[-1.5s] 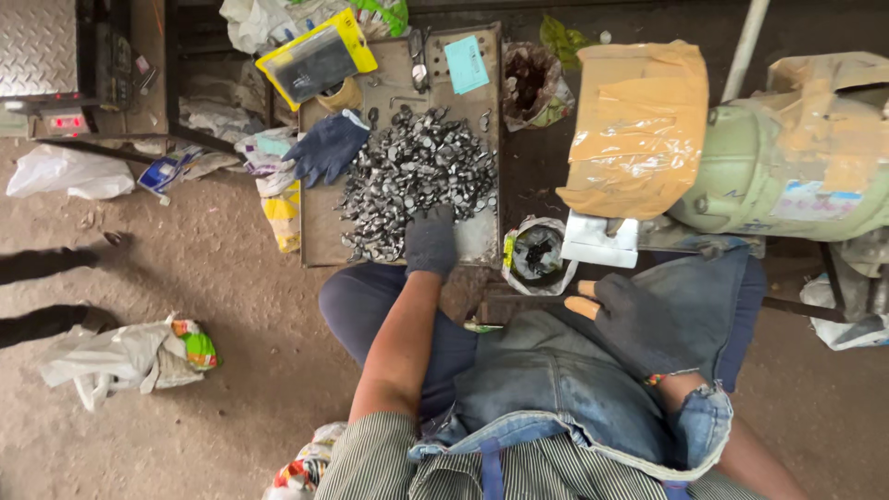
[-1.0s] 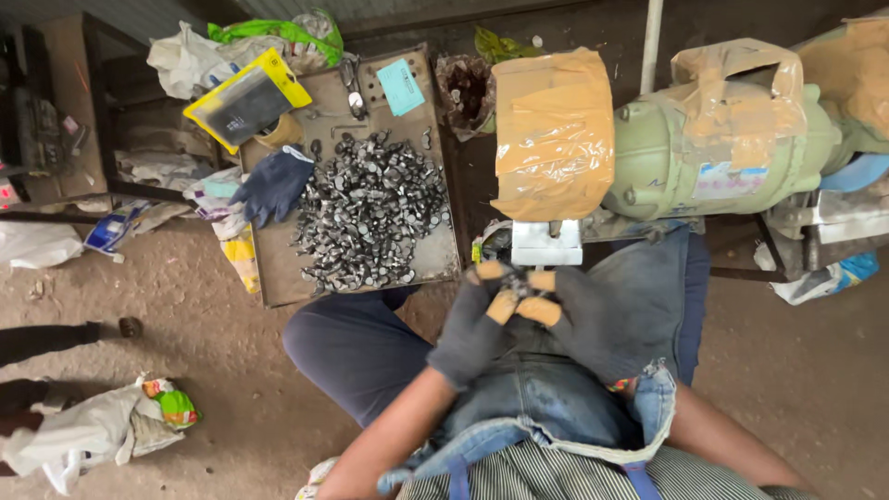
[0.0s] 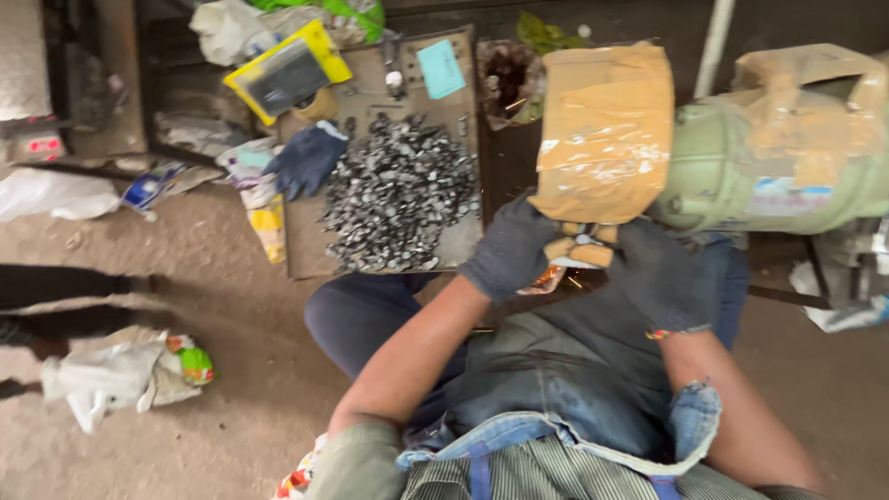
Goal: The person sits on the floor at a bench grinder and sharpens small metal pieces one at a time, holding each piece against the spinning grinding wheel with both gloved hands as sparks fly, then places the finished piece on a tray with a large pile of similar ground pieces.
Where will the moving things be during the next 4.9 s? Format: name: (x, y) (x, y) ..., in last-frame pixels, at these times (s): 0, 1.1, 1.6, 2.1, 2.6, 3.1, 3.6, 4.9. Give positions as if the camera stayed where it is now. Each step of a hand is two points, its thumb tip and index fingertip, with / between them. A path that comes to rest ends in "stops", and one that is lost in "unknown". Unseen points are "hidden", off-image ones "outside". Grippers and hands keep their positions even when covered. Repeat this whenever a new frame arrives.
small metal piece: hidden hidden hidden hidden (444, 240) (586, 247) (581, 241) hidden
left hand: (565, 249)/(572, 230) (566, 255)/(562, 230) (560, 246)/(562, 233) (508, 278)/(505, 253) (470, 241)/(458, 227) (570, 247)/(564, 219) (553, 243)/(565, 228) (566, 251)/(563, 225)
right hand: (589, 253)/(596, 232) (586, 275)/(599, 259) (589, 257)/(593, 236) (571, 313)/(568, 292) (559, 314)/(571, 284) (581, 264)/(597, 243) (586, 250)/(594, 228) (587, 270)/(600, 247)

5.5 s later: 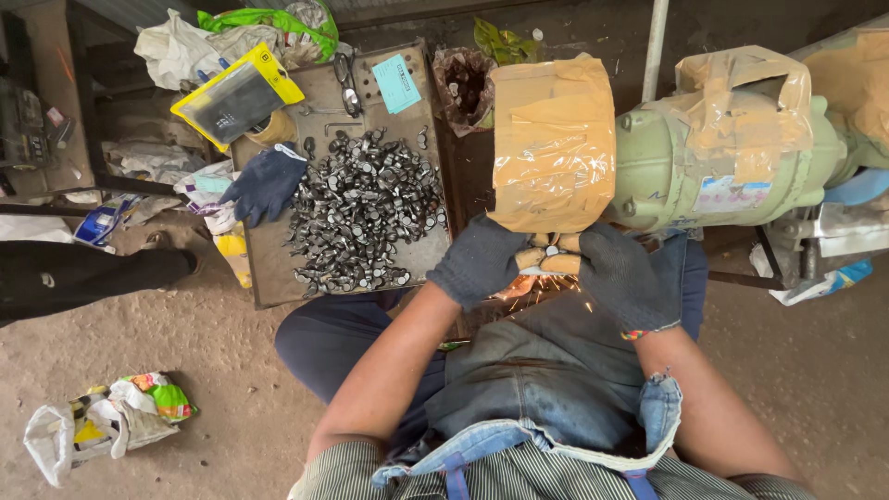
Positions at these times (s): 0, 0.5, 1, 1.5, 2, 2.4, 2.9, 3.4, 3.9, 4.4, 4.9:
small metal piece: hidden hidden hidden hidden hidden hidden hidden hidden hidden (504, 293) (554, 245)
left hand: (522, 254)/(529, 239) (508, 316)/(515, 296) (412, 247)/(416, 242) (533, 267)/(528, 248) (532, 252)/(533, 235) (539, 280)/(539, 259) (413, 251)/(415, 247) (412, 257)/(417, 250) (425, 275)/(439, 243) (510, 315)/(505, 269) (543, 244)/(545, 219)
right hand: (557, 262)/(563, 241) (542, 314)/(548, 293) (534, 319)/(540, 300) (549, 278)/(563, 256) (549, 268)/(562, 243) (553, 286)/(570, 266) (534, 314)/(544, 297) (532, 324)/(537, 303) (529, 323)/(539, 302) (522, 333)/(515, 299) (552, 257)/(565, 241)

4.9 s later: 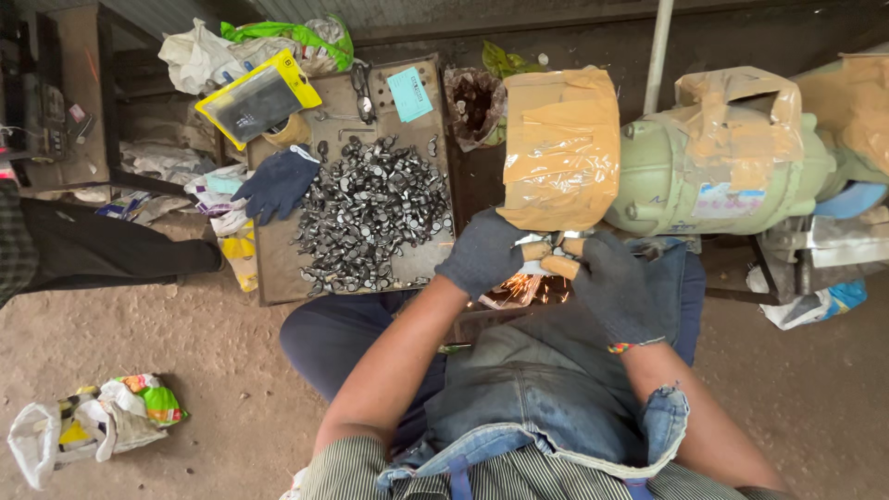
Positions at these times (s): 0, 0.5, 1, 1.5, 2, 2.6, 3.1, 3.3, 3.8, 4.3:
small metal piece: hidden hidden hidden (573, 287) (557, 251) hidden hidden hidden hidden hidden
small metal piece: hidden hidden hidden hidden hidden hidden (473, 267) (547, 294) (557, 253) hidden
left hand: (547, 249)/(548, 225) (541, 259)/(541, 242) (433, 277)/(433, 263) (546, 317)/(562, 290) (540, 256)/(539, 239) (512, 297)/(505, 279) (483, 275)/(472, 236) (542, 306)/(553, 279) (540, 254)/(546, 229) (528, 312)/(534, 291)
right hand: (555, 262)/(568, 247) (553, 263)/(567, 243) (531, 322)/(540, 305) (548, 324)/(551, 284) (554, 264)/(561, 241) (540, 317)/(546, 296) (543, 322)/(536, 294) (559, 302)/(550, 292) (549, 269)/(557, 249) (547, 317)/(561, 295)

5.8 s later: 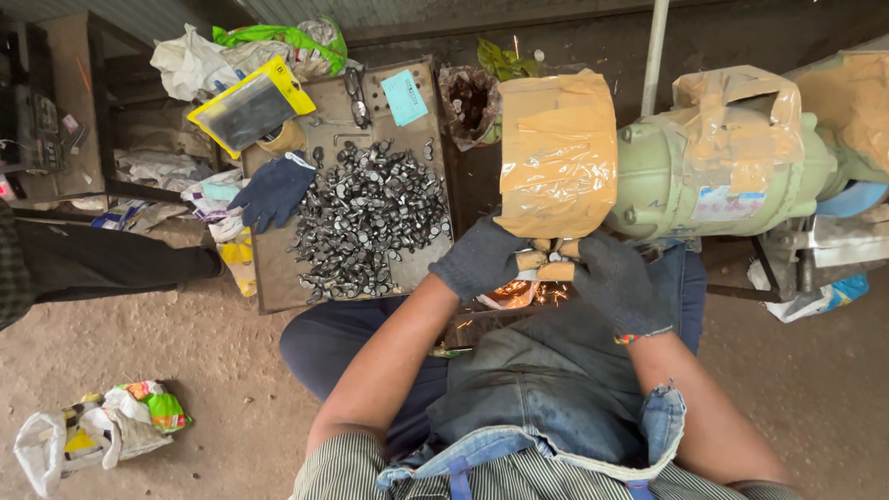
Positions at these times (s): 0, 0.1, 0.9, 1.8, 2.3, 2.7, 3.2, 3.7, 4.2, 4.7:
small metal piece: hidden hidden hidden hidden hidden hidden (523, 272) (554, 255) hidden hidden
left hand: (534, 260)/(537, 241) (535, 259)/(536, 242) (431, 220)/(441, 196) (538, 257)/(537, 241) (506, 299)/(512, 282) (436, 219)/(443, 196) (523, 292)/(514, 255) (533, 255)/(538, 238) (505, 309)/(507, 291) (440, 246)/(427, 219)
right hand: (556, 265)/(557, 247) (555, 264)/(558, 241) (541, 317)/(543, 300) (557, 264)/(561, 244) (538, 322)/(548, 301) (540, 327)/(547, 308) (546, 304)/(552, 283) (555, 267)/(560, 247) (534, 328)/(544, 302) (538, 323)/(545, 306)

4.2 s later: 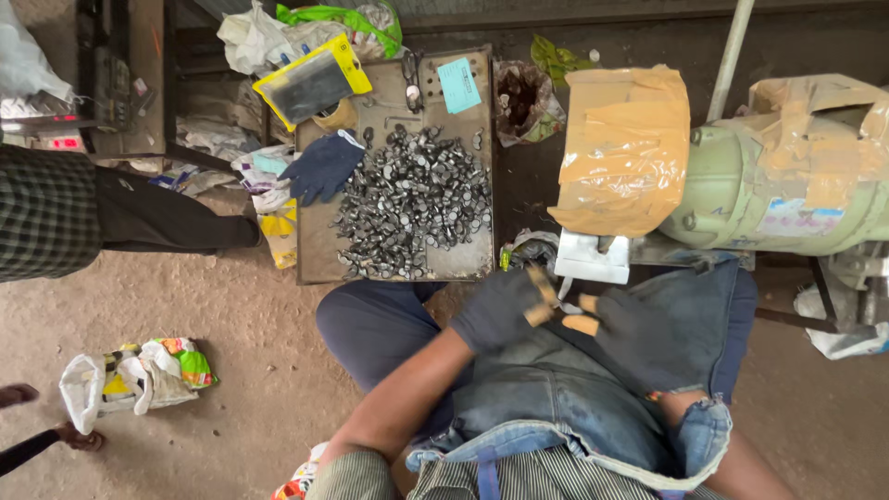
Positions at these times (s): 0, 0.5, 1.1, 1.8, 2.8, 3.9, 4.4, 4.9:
small metal piece: hidden hidden hidden (544, 295) (594, 253) hidden hidden hidden
small metal piece: hidden hidden hidden hidden hidden (600, 267) (596, 258) (580, 251)
left hand: (539, 306)/(542, 289) (479, 236)/(469, 207) (490, 266)/(479, 237) (532, 287)/(535, 271) (572, 261)/(573, 243) (577, 274)/(580, 243) (580, 261)/(578, 236) (559, 255)/(563, 237)
right hand: (569, 327)/(581, 302) (572, 324)/(581, 307) (560, 330)/(567, 309) (568, 312)/(552, 291) (599, 263)/(611, 243) (596, 290)/(616, 269) (591, 277)/(606, 255) (581, 268)/(592, 247)

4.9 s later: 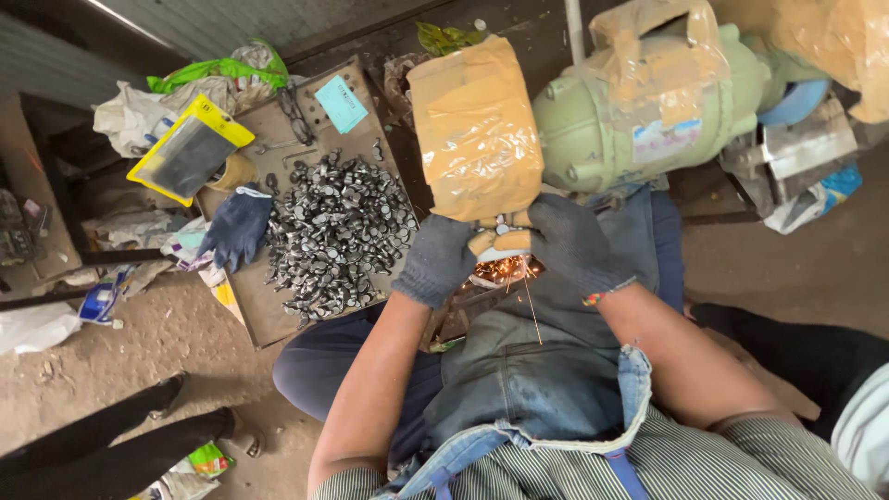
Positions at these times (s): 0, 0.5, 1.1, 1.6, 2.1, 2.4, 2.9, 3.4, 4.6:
small metal piece: hidden hidden hidden hidden hidden (452, 288) (512, 241) (513, 229) hidden
left hand: (485, 238)/(483, 220) (467, 319)/(468, 294) (402, 260)/(389, 250) (391, 259)/(382, 243) (388, 258)/(383, 244) (447, 301)/(442, 275) (491, 260)/(471, 234) (489, 241)/(496, 222) (415, 253)/(403, 234)
right hand: (507, 244)/(510, 221) (528, 293)/(528, 281) (526, 290)/(533, 279) (519, 293)/(527, 276) (515, 301)/(522, 286) (483, 338)/(481, 282) (519, 257)/(526, 236) (537, 232)/(529, 217) (511, 304)/(509, 290)

